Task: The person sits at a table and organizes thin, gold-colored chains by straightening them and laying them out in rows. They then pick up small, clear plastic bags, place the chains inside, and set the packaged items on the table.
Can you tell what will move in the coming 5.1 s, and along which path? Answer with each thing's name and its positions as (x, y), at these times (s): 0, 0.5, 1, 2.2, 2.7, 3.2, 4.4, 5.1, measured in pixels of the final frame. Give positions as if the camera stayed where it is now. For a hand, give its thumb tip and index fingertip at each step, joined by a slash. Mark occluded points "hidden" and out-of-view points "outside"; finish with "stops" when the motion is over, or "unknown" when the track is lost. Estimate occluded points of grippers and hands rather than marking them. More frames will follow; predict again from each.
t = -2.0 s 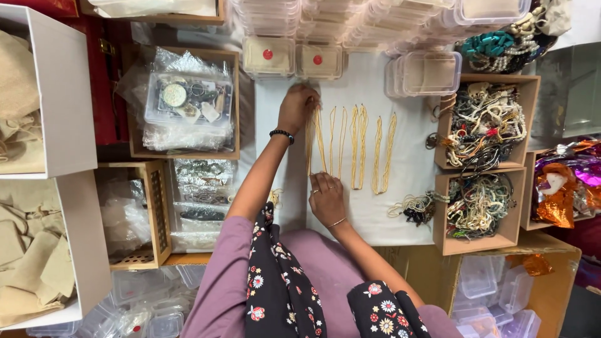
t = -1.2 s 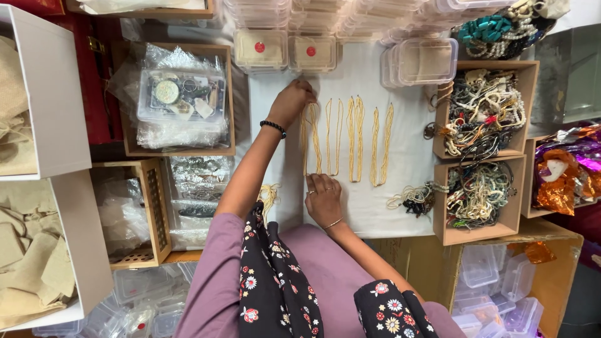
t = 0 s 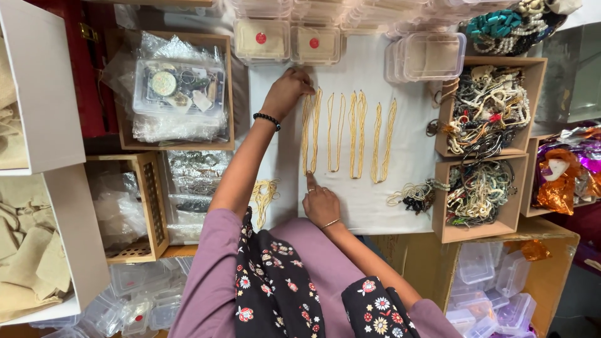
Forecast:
multi-strand gold chain: (311, 132) (311, 129) (309, 128) (302, 172) stops
multi-strand gold chain: (264, 196) (264, 196) (264, 196) (258, 224) (298, 239) (298, 224) (286, 228) (283, 160)
thin gold chain: hidden hidden hidden hidden hidden (263, 213) (237, 202) (237, 202)
left hand: (305, 94)/(313, 92) (296, 82)/(297, 87) (299, 173)/(306, 161) (250, 209)/(249, 203) (278, 241)/(275, 237) (254, 217)/(252, 204) (299, 275)/(306, 247) (278, 200)/(280, 184)
right hand: (308, 196)/(311, 171) (307, 193)/(312, 168) (314, 91)/(324, 92) (261, 201)/(261, 196) (329, 228)/(323, 229) (326, 225)/(326, 219) (289, 288)/(288, 281) (279, 198)/(277, 196)

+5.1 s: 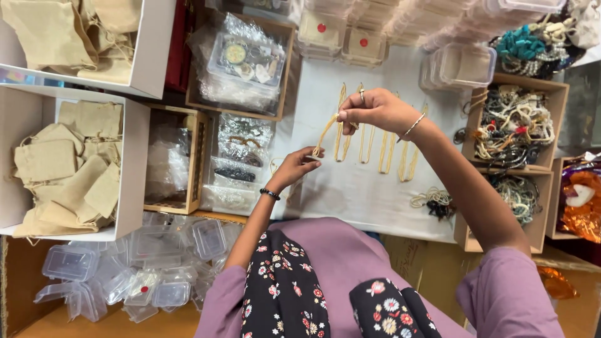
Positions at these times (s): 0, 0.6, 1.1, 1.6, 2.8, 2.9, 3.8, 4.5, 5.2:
multi-strand gold chain: (325, 134) (332, 75) (316, 123) stops
thin gold chain: (275, 167) (288, 175) (287, 174) (309, 194) (335, 200) (334, 200) (318, 82) (288, 119) (288, 119)
left hand: (319, 163)/(322, 151) (280, 187)/(279, 181) (285, 195)/(283, 189) (277, 190)/(276, 180) (294, 190)/(296, 182) (285, 191)/(286, 182) (273, 197)/(272, 186) (260, 187)/(261, 178) (176, 157)/(161, 149)
right hand: (343, 115)/(339, 120) (327, 100)/(328, 97) (298, 199)/(296, 189) (341, 210)/(343, 207) (346, 210)/(349, 200) (346, 207)/(348, 203) (320, 81)/(317, 73) (289, 175)/(283, 170) (367, 193)/(364, 189)

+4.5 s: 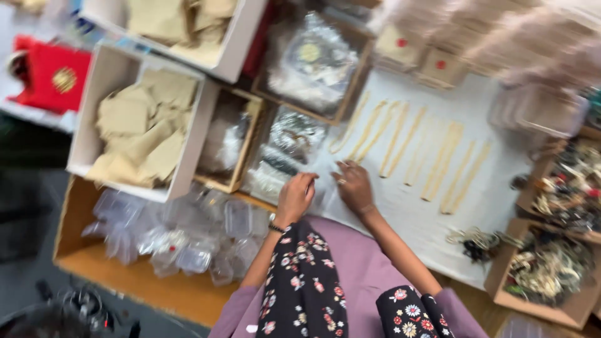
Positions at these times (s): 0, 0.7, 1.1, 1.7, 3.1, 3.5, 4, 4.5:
left hand: (309, 183)/(312, 175) (238, 136)/(227, 125) (221, 154)/(223, 137) (160, 109)/(134, 100) (153, 5)/(151, 5) (198, 17)/outside (229, 119)/(234, 114) (350, 175)/(353, 166)
right hand: (337, 178)/(333, 173) (410, 216)/(408, 211) (409, 225)/(406, 219) (392, 207)/(387, 204) (400, 225)/(395, 220) (392, 222)/(388, 217) (385, 213)/(380, 209) (359, 186)/(362, 171)

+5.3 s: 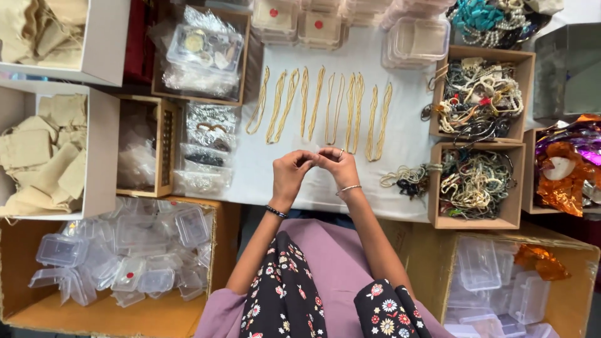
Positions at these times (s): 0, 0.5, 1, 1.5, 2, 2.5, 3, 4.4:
multi-strand gold chain: (378, 122) (378, 122) (378, 122) (378, 122) (379, 128) (393, 156) (379, 145) (353, 151)
small clear plastic bag: (316, 159) (327, 159) (339, 171) (306, 165) (283, 142) stops
left hand: (314, 159)/(312, 154) (322, 165)/(319, 160) (327, 187)/(334, 156) (305, 184)/(300, 155) (367, 168)/(369, 173) (388, 171)/(394, 176) (348, 159)/(352, 170) (352, 164)/(347, 163)
right hand: (317, 156)/(318, 153) (324, 158)/(325, 149) (318, 163)/(323, 145) (357, 167)/(359, 158) (377, 164)/(379, 161) (415, 129)/(418, 125) (413, 114)/(416, 111) (359, 149)/(349, 152)

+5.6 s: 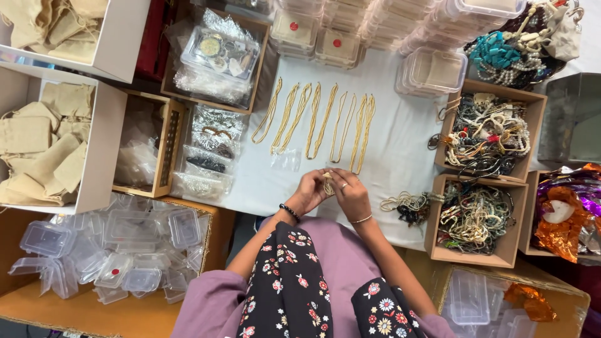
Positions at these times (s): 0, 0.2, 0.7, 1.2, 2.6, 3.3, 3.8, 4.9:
multi-strand gold chain: (328, 183) (325, 180) hidden hidden (333, 171) (340, 173) (345, 175) (335, 180)
small clear plastic bag: (285, 160) (285, 160) (285, 160) (285, 160) (309, 167) (330, 175) (328, 180) (328, 180)
left hand: (325, 176)/(334, 172) (320, 157)/(332, 168) (360, 146)/(366, 130) (362, 141)/(366, 126) (312, 173)/(307, 164) (323, 193)/(333, 163) (329, 192)/(324, 165) (332, 191)/(328, 166)
right hand: (332, 182)/(329, 171) (324, 189)/(319, 178) (365, 150)/(366, 136) (365, 155)/(354, 142) (318, 170)/(319, 168) (329, 176)/(329, 174) (348, 173)/(337, 158) (341, 184)/(335, 173)

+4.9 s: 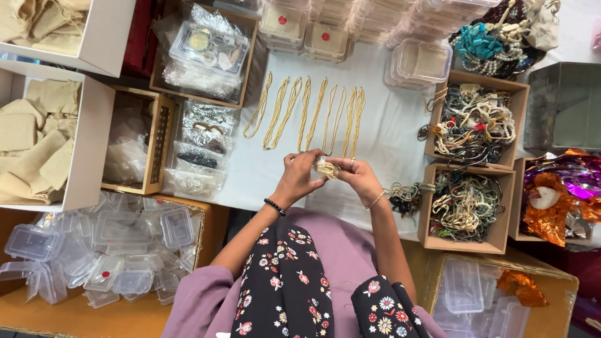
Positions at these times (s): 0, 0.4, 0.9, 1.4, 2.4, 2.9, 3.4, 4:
multi-strand gold chain: (328, 169) (331, 172) (331, 176) (326, 177) (317, 179) (324, 171) (380, 141) (380, 141)
small clear plastic bag: (321, 166) (326, 172) (326, 176) (323, 175) (319, 174) (323, 168) (380, 141) (380, 141)
left hand: (325, 179)/(321, 154) (330, 183)/(333, 164) (332, 188)/(335, 164) (329, 189)/(334, 167) (317, 178)/(318, 167) (323, 175)/(320, 159) (271, 177)/(275, 174) (170, 146)/(171, 143)
right hand: (334, 171)/(328, 161) (328, 171)/(331, 155) (329, 174)/(328, 168) (324, 178)/(320, 169) (335, 166)/(327, 168) (334, 161)/(332, 159) (388, 156)/(396, 155) (380, 185)/(380, 168)

